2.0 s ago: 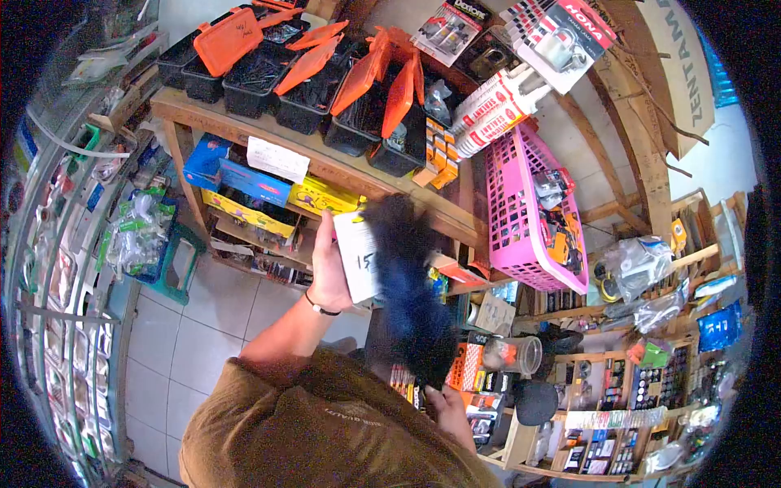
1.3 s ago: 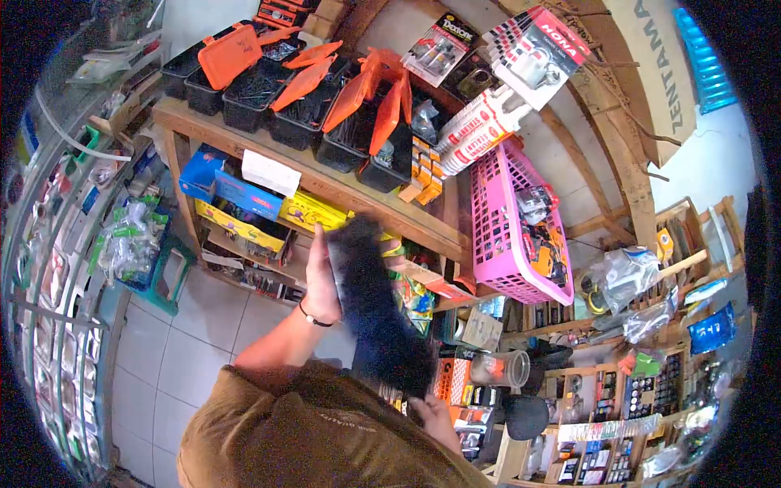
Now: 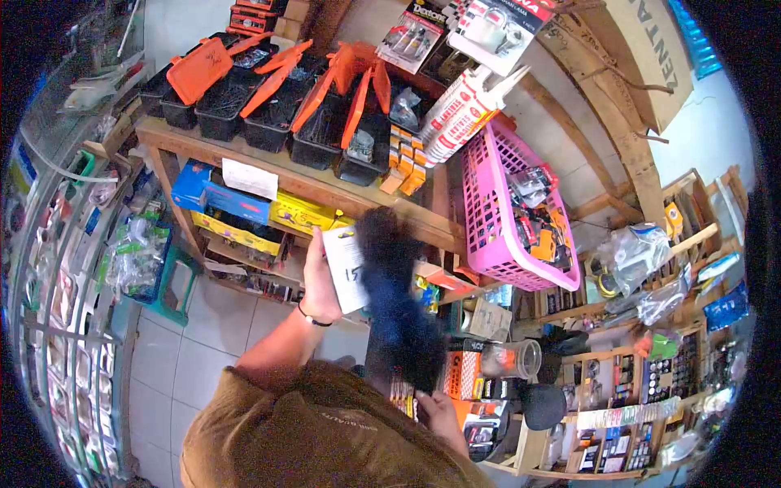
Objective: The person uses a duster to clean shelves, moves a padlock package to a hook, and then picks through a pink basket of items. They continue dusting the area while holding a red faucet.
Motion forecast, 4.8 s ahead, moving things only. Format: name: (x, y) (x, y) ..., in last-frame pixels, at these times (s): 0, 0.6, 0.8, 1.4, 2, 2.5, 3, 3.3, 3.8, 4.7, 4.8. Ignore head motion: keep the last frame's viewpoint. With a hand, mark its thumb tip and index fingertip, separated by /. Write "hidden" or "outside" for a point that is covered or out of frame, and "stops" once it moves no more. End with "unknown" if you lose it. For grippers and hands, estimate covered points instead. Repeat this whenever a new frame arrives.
black feather duster with pink handle: (402, 312) (380, 316) (394, 312) (370, 314) (371, 323) (396, 311) (417, 314) (399, 311) (428, 313) (383, 325) (412, 304)
HONA padlock package marked 15: (347, 270) (333, 269) (334, 263) (335, 268) (391, 232) (387, 276) (418, 278) (413, 274) (426, 272) (431, 242) (410, 279)
left hand: (316, 224)/(369, 215) (313, 224)/(370, 220) (301, 221)/(357, 217) (317, 224)/(368, 219) (358, 228)/(414, 229) (371, 225)/(421, 219) (406, 221)/(455, 226) (409, 220)/(458, 226) (418, 213)/(466, 222) (392, 224)/(457, 234) (390, 222)/(447, 224)
right hand: (413, 401)/(418, 411) (405, 406)/(404, 411) (401, 405)/(404, 415) (391, 404)/(391, 409) (411, 407)/(409, 415) (420, 398)/(426, 409) (433, 395)/(433, 410) (419, 400)/(419, 410) (438, 400)/(436, 411) (429, 405)/(427, 417) (422, 392)/(419, 402)

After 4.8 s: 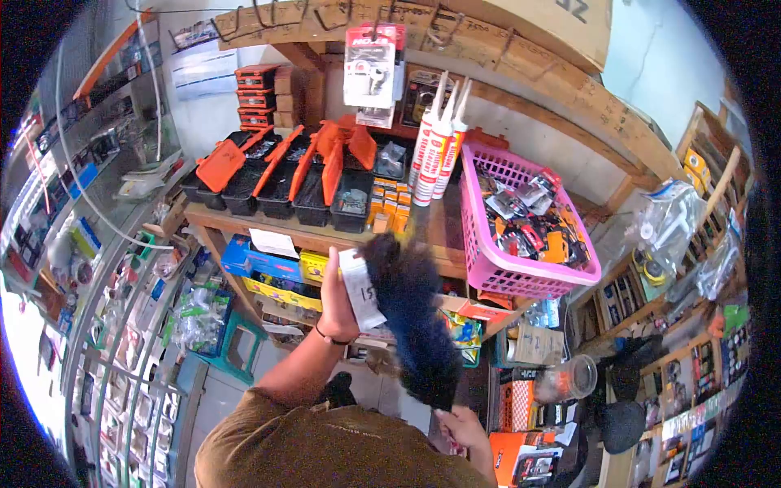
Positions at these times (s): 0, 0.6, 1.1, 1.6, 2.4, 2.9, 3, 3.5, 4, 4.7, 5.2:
black feather duster with pink handle: (420, 329) (402, 337) (401, 335) (391, 347) (392, 349) (388, 352) (417, 337) (425, 336) (417, 329) (405, 337) (372, 364)
HONA padlock package marked 15: (362, 289) (366, 274) (372, 272) (391, 258) (387, 262) (385, 264) (376, 299) (378, 294) (368, 292) (359, 293) (368, 288)
left hand: (334, 246)/(389, 241) (352, 238)/(408, 239) (359, 236)/(412, 238) (359, 248)/(413, 254) (349, 256)/(405, 259) (342, 252)/(401, 256) (354, 251)/(406, 254) (352, 247)/(411, 250) (337, 246)/(394, 245) (329, 251)/(380, 243) (327, 248)/(389, 250)
right hand: (436, 414)/(436, 425) (431, 419)/(433, 429) (438, 419)/(445, 434) (435, 426)/(436, 441) (433, 428)/(433, 441) (439, 426)/(445, 441) (438, 426)/(442, 441) (442, 419)/(443, 435) (435, 416)/(439, 430) (436, 421)/(437, 436) (433, 424)/(443, 437)

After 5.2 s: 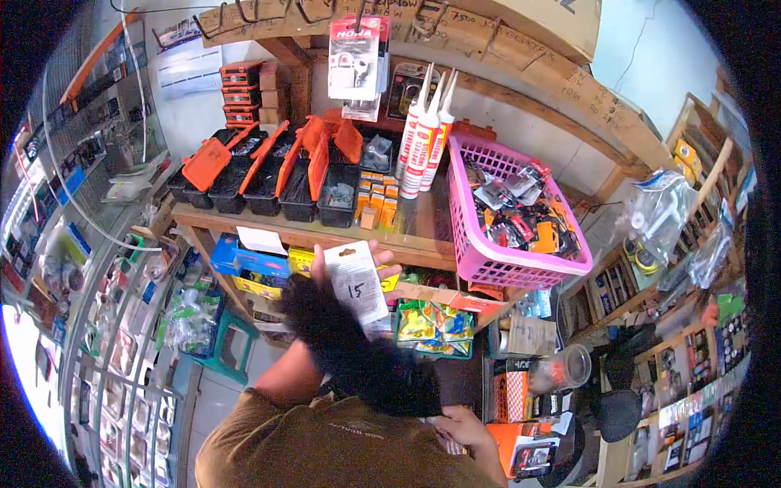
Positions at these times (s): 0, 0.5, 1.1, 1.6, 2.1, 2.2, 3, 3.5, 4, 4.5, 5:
black feather duster with pink handle: (364, 360) (389, 339) (377, 337) (368, 346) (382, 354) (412, 337) (410, 326) (413, 322) (409, 318) (404, 324) (399, 333)
HONA padlock package marked 15: (356, 283) (337, 287) (344, 272) (350, 258) (369, 267) (355, 302) (349, 290) (356, 286) stops
left hand: (314, 244)/(376, 244) (321, 249)/(376, 243) (327, 248)/(386, 242) (315, 248)/(376, 243) (331, 257)/(392, 257) (332, 252)/(396, 250) (316, 245)/(376, 240) (326, 237)/(383, 230) (316, 235)/(377, 231) (319, 238)/(374, 230) (332, 235)/(391, 234)
right hand: (428, 418)/(439, 431) (424, 422)/(431, 434) (428, 417)/(437, 433) (430, 420)/(440, 437) (431, 434)/(438, 444) (441, 422)/(443, 434) (434, 414)/(438, 427) (437, 408)/(445, 425) (429, 410)/(433, 425) (431, 416)/(433, 429) (435, 414)/(439, 430)

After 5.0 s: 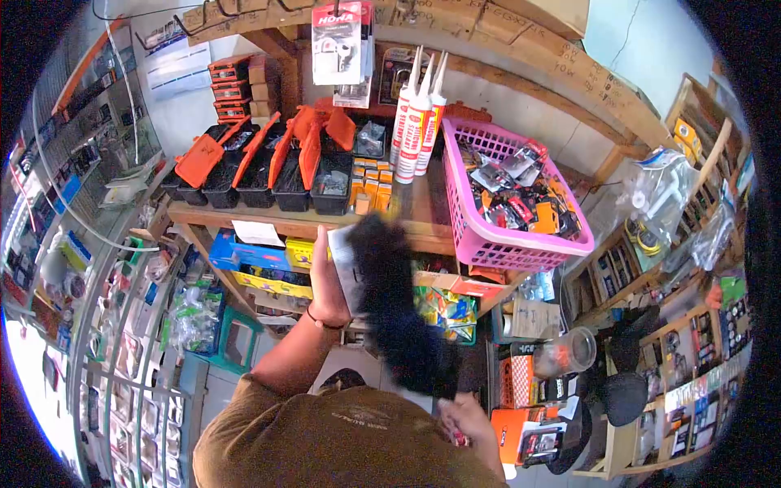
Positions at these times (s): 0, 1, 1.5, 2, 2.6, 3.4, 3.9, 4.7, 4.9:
black feather duster with pink handle: (398, 320) (386, 310) (354, 338) (335, 288) (334, 166) (341, 144) (345, 168) stops
HONA padlock package marked 15: (348, 271) (329, 266) (271, 303) (271, 328) (258, 309) (277, 289) (269, 162) (331, 3) (337, 9)
left hand: (323, 222)/(383, 218) (301, 225)/(351, 215) (241, 271)/(276, 271) (246, 297)/(280, 297) (221, 278)/(283, 276) (263, 261)/(274, 248) (296, 173)/(260, 127) (371, 6)/outside (373, 9)/outside
right hand: (438, 402)/(443, 419) (428, 391)/(436, 406) (411, 381)/(423, 389) (368, 325)/(375, 329) (381, 229)/(386, 242) (362, 190)/(376, 169) (335, 166)/(345, 139) outside/(354, 21) outside/(358, 23)

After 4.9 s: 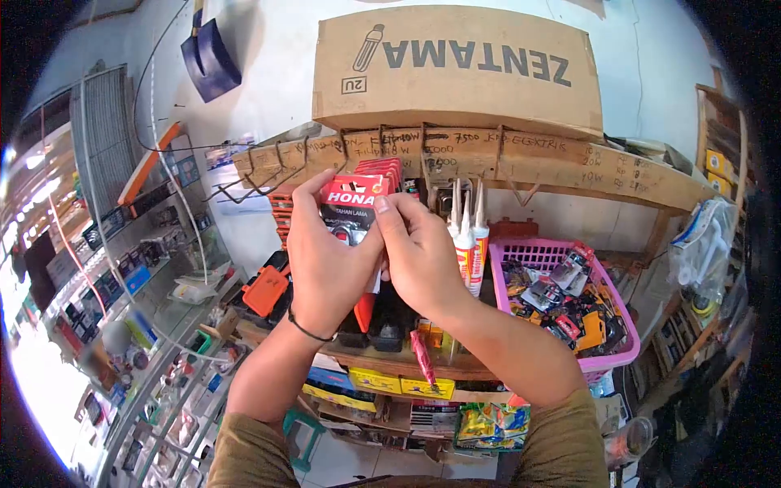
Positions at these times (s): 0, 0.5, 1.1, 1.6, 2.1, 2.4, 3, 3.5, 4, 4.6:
HONA padlock package marked 15: (351, 217) (350, 227) (365, 227) (363, 220) (367, 220) (369, 213) (364, 212) stops
left hand: (383, 213)/(330, 176) (379, 213)/(327, 186) (390, 221)/(345, 193) (390, 216)/(348, 193) (397, 212)/(353, 185) (393, 212)/(349, 183) (403, 215)/(340, 189) (391, 213)/(337, 189) stops
right hand: (378, 205)/(375, 223) (383, 202)/(373, 218) (395, 218)/(381, 224) (385, 215)/(388, 222) (394, 216)/(396, 220) (403, 213)/(400, 218) (393, 260)/(405, 222) (403, 263)/(410, 229) (409, 199)/(404, 191) (400, 190)/(398, 191)

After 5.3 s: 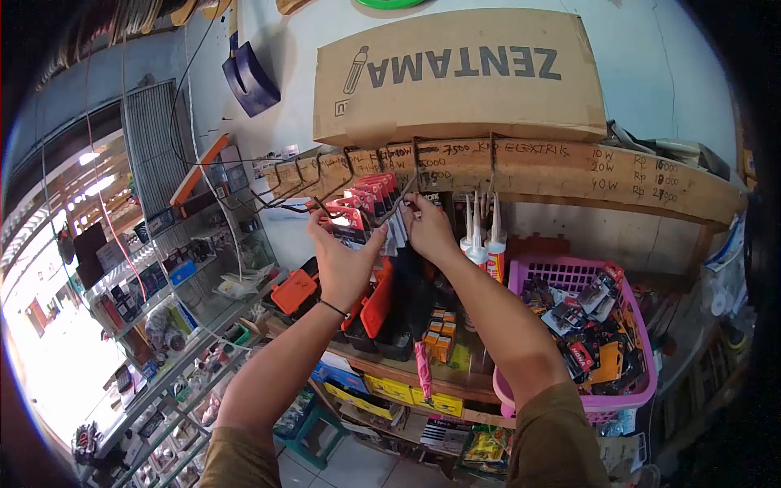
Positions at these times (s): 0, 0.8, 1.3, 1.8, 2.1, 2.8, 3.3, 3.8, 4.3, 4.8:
black feather duster with pink handle: (412, 293) (412, 293) (412, 293) (412, 293) (412, 293) (412, 293) (412, 293) (412, 293) (410, 300) (409, 335)
HONA padlock package marked 15: (347, 227) (355, 242) stops
red and black HONA padlock package: hidden (571, 360) (571, 360) (571, 360) (562, 364) (580, 312) (555, 391) (363, 475) (316, 453) (327, 455)
left hand: (382, 230)/(322, 213) (362, 395)/(362, 398) (433, 408)/(436, 404) (581, 339)/(575, 335) (560, 354)/(555, 355) (568, 304)/(565, 302) (548, 353)/(585, 375) (349, 442)/(387, 466) (292, 431)/(330, 440) (307, 430)/(342, 442)
right hand: (403, 206)/(405, 199) (442, 415)/(440, 395) (534, 483)/(544, 464) (586, 381)/(589, 371) (575, 351)/(577, 343) (601, 293)/(599, 291) (584, 365)/(586, 363) (417, 445)/(420, 439) (433, 374)/(426, 388) (427, 429)/(416, 430)

